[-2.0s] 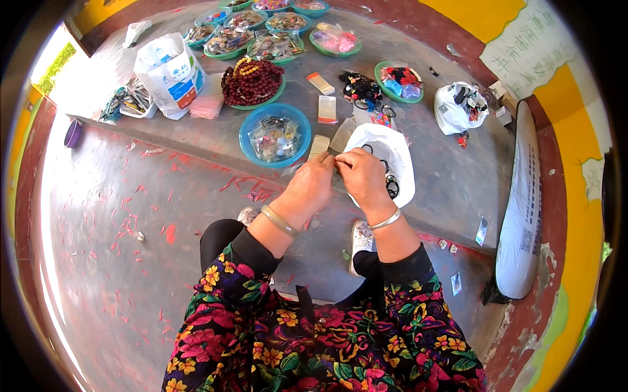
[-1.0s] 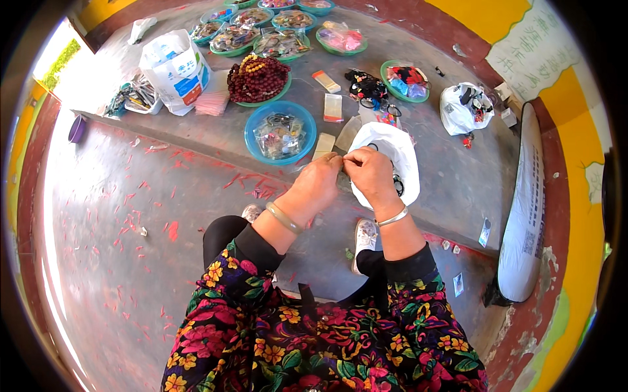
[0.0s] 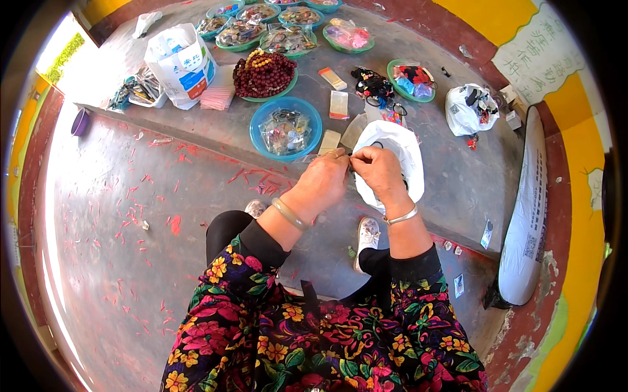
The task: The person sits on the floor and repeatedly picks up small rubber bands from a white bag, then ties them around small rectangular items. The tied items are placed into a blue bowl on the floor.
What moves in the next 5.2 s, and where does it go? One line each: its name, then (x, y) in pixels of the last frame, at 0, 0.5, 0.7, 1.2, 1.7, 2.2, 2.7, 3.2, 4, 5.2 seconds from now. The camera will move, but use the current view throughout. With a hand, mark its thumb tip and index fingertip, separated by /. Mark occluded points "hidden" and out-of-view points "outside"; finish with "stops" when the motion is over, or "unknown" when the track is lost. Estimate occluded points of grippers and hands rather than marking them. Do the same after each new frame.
clear packet with black hair tie: (349, 165) (350, 164) (348, 162) (320, 137) (306, 136) (310, 138) (314, 139) (315, 140) (317, 145) (343, 160)
red adhesive backing strip: hidden (352, 152) (352, 152) (357, 146) (338, 172) (334, 190) (324, 202) (327, 204) hidden hidden
left hand: (342, 165)/(344, 164) (346, 157)/(349, 156) (343, 155)/(347, 156) (311, 127)/(322, 127) (298, 118)/(307, 116) (305, 121)/(314, 120) (307, 122)/(316, 122) (308, 122)/(317, 123) (310, 125)/(320, 125) (336, 140)/(347, 140)
right hand: (354, 161)/(354, 161) (357, 155)/(354, 156) (358, 152)/(354, 153) (366, 147)/(361, 148) (346, 174)/(344, 172) (342, 194)/(346, 190) (338, 213)/(324, 196) (336, 204)/(321, 198) (330, 203)/(326, 202) (359, 148)/(357, 146)

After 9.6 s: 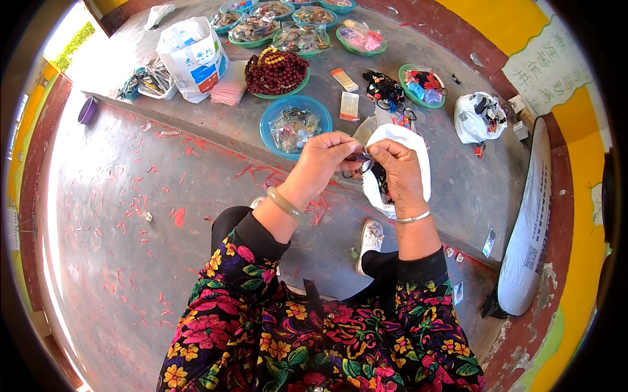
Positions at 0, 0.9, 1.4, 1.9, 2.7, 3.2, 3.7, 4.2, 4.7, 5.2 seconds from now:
clear packet with black hair tie: (361, 164) (359, 172) (360, 171) (356, 157) (352, 151) (354, 159) (356, 160) (351, 150) stops
left hand: (353, 143)/(360, 145) (357, 161)/(358, 159) (355, 157)/(354, 158) (343, 141)/(346, 144) (344, 138)/(351, 141) (353, 149)/(357, 152) (353, 148)/(356, 150) (342, 133)/(351, 141) (337, 129)/(345, 135) (330, 125)/(341, 129)
right hand: (371, 150)/(368, 149) (367, 159)/(369, 160) (372, 156)/(373, 159) (386, 142)/(376, 146) (371, 155)/(366, 157) (363, 162)/(360, 159) (363, 160)/(361, 161) (370, 152)/(363, 151) stops

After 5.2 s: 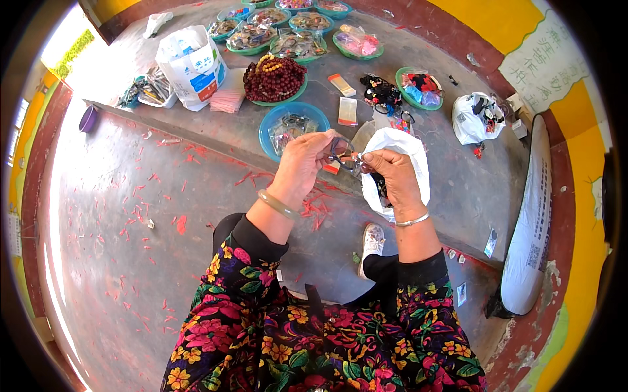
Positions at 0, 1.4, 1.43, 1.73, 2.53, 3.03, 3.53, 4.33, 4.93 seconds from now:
clear packet with black hair tie: (343, 155) (373, 161) (373, 160) (372, 154) (360, 149) (359, 148) (353, 151) (356, 152) (365, 164)
left hand: (327, 131)/(338, 134) (364, 173)/(365, 173) (364, 174)/(365, 174) (353, 158)/(355, 158) (347, 150)/(348, 149) (349, 150)/(349, 146) (350, 155)/(350, 148) (352, 153)/(355, 148) (348, 168)/(345, 158)
right hand: (369, 155)/(363, 160) (389, 144)/(386, 144) (391, 144)/(387, 143) (395, 143)/(392, 143) (379, 149)/(377, 151) (382, 147)/(380, 149) (377, 151)/(375, 153) (379, 152)/(376, 153) (377, 163)/(375, 164)

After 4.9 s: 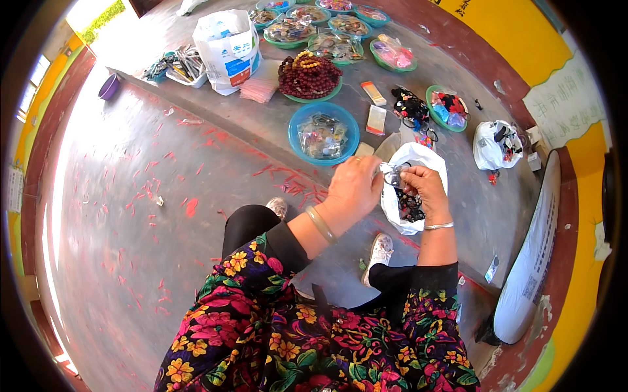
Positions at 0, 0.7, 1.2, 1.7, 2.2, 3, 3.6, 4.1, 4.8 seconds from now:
stack of clear bags with red ends: (364, 152) (364, 152) (364, 152) (364, 152) (357, 148) (353, 147) (373, 141) (385, 166) (418, 176)
left hand: (378, 176)/(377, 166) (385, 190)/(390, 183) (313, 120)/(323, 121) (318, 124)/(325, 131) (310, 127)/(318, 134) (315, 132)/(324, 140) (329, 131)/(339, 138) (376, 153)/(380, 149) (400, 188)/(400, 179)
right hand: (403, 175)/(401, 176) (351, 145)/(349, 145) (412, 138)/(407, 138) (355, 176)/(363, 178) (351, 170)/(365, 173) (358, 171)/(365, 170) (379, 158)/(378, 158) (381, 187)/(378, 185) (408, 179)/(411, 184)

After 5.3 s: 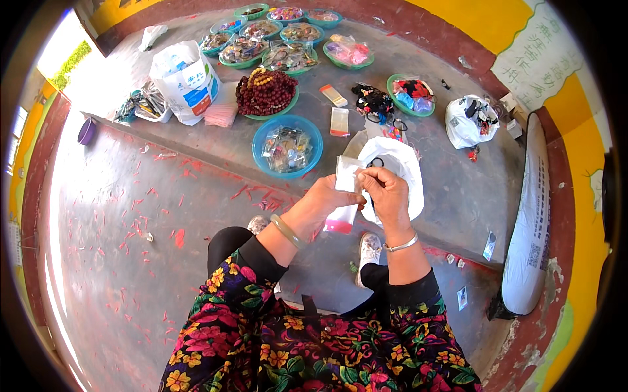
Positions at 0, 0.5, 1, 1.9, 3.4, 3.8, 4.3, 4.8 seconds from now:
stack of clear bags with red ends: (344, 193) (346, 201) (342, 224) (350, 167) stops
single clear bag with red strip: hidden (352, 186) (369, 180) (375, 178) (357, 175) stops
left hand: (359, 196)/(362, 182) (362, 208)/(364, 193) (358, 216)/(362, 204) (320, 189)/(321, 186) (352, 180)/(354, 180) (351, 179)/(353, 178) stops
right hand: (363, 176)/(361, 175) (371, 172)/(369, 173) (399, 160)/(394, 163) (408, 157)/(403, 162) (365, 185)/(362, 183) (367, 182)/(365, 181) stops

